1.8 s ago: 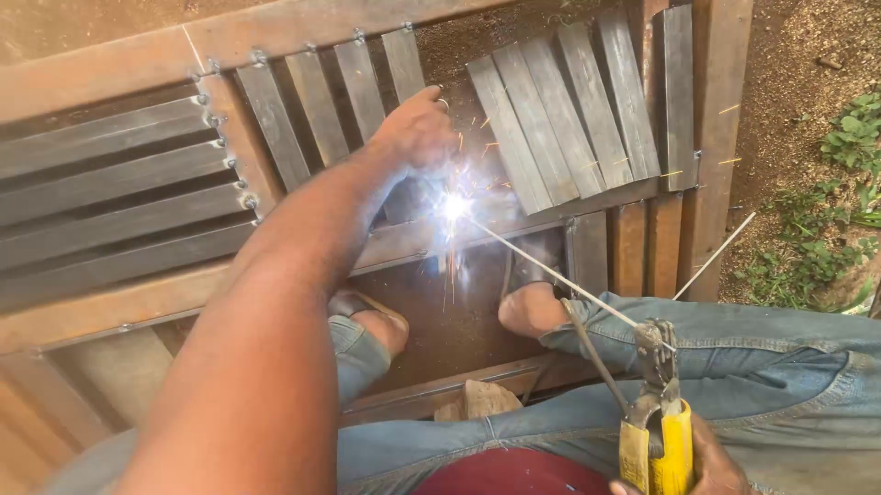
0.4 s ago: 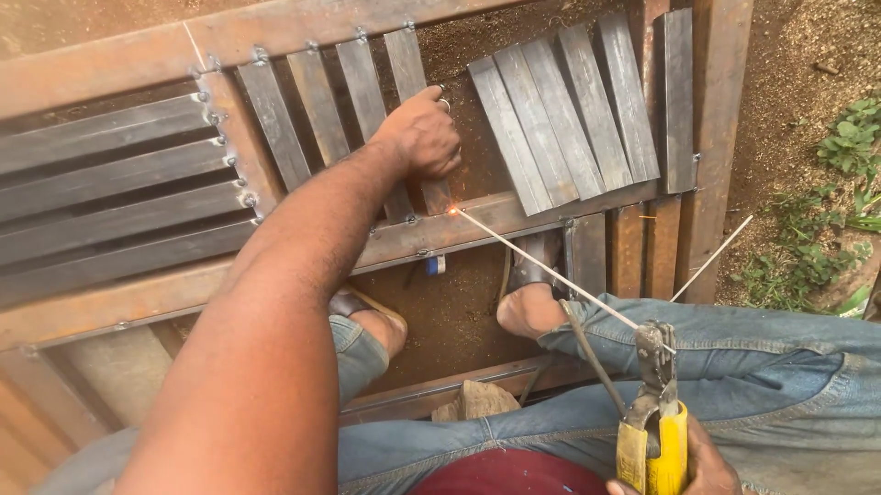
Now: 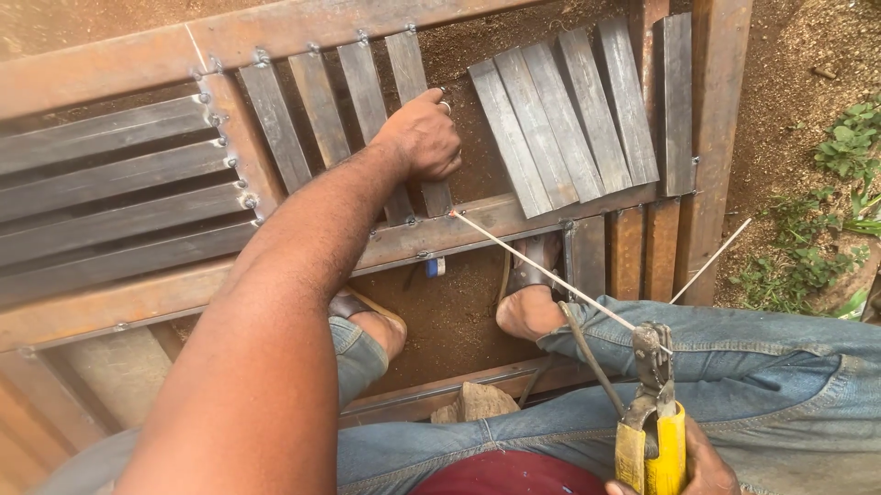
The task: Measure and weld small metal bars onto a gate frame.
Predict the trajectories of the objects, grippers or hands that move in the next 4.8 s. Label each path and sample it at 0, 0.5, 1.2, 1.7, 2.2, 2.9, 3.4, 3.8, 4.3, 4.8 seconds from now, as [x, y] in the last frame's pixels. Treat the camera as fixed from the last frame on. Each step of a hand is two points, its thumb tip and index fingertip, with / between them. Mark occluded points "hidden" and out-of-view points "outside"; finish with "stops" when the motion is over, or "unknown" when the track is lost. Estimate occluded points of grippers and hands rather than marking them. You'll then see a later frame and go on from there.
yellow electrode holder with welding rod: [651, 421] [652, 418] [662, 416] [650, 417] [648, 412] [648, 409] [699, 399] [718, 390] [752, 359] [762, 413]
left hand: [456, 157]/[420, 161] [446, 153]/[432, 161] [455, 157]/[426, 160] [458, 157]/[423, 159] [456, 158]/[436, 163] [456, 163]/[426, 164] [458, 156]/[425, 157] [461, 155]/[425, 154] [460, 167]/[444, 151] [207, 183]/[208, 169]
right hand: [612, 473]/[656, 401] [612, 474]/[655, 399] [623, 474]/[658, 400] [615, 474]/[655, 399] [614, 472]/[653, 395] [619, 470]/[653, 394] [663, 451]/[690, 389] [671, 439]/[704, 381] [705, 403]/[727, 349] [706, 436]/[740, 377]

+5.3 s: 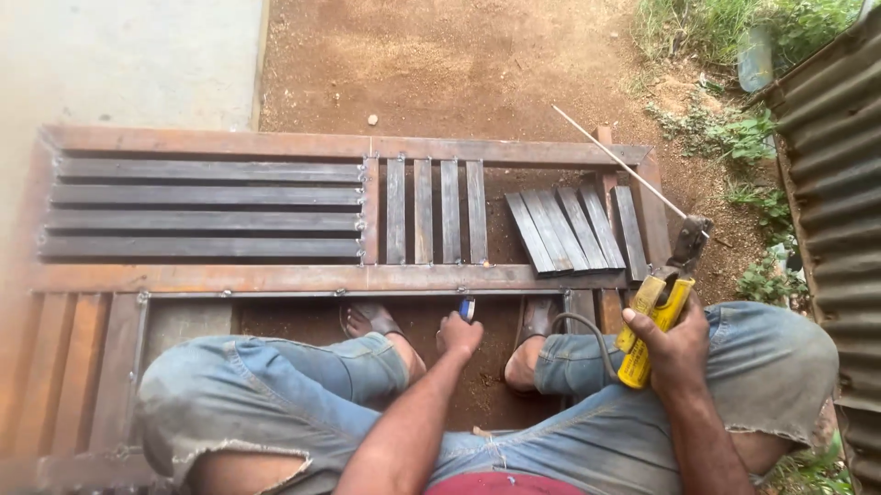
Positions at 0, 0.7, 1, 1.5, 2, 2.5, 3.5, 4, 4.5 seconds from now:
yellow electrode holder with welding rod: [662, 298] [659, 301] [655, 301] [665, 304] [601, 295] [608, 285] [605, 276] [596, 274] [593, 265]
small blue and white tape measure: [465, 308] [465, 308] [464, 306] [490, 338] [560, 304] [412, 266] [407, 246] [395, 247] [394, 245]
left hand: [468, 317]/[457, 314] [482, 326]/[451, 311] [474, 318]/[456, 309] [498, 327]/[481, 324] [566, 322]/[565, 291] [432, 277]/[428, 264] [423, 258]/[417, 252] [404, 251]/[395, 244] [405, 251]/[398, 245]
right hand: [630, 314]/[656, 288] [622, 316]/[654, 290] [619, 317]/[650, 293] [631, 318]/[653, 292] [592, 305]/[590, 284] [596, 294]/[595, 278] [587, 285]/[599, 266] [579, 285]/[590, 264] [575, 279]/[587, 262]

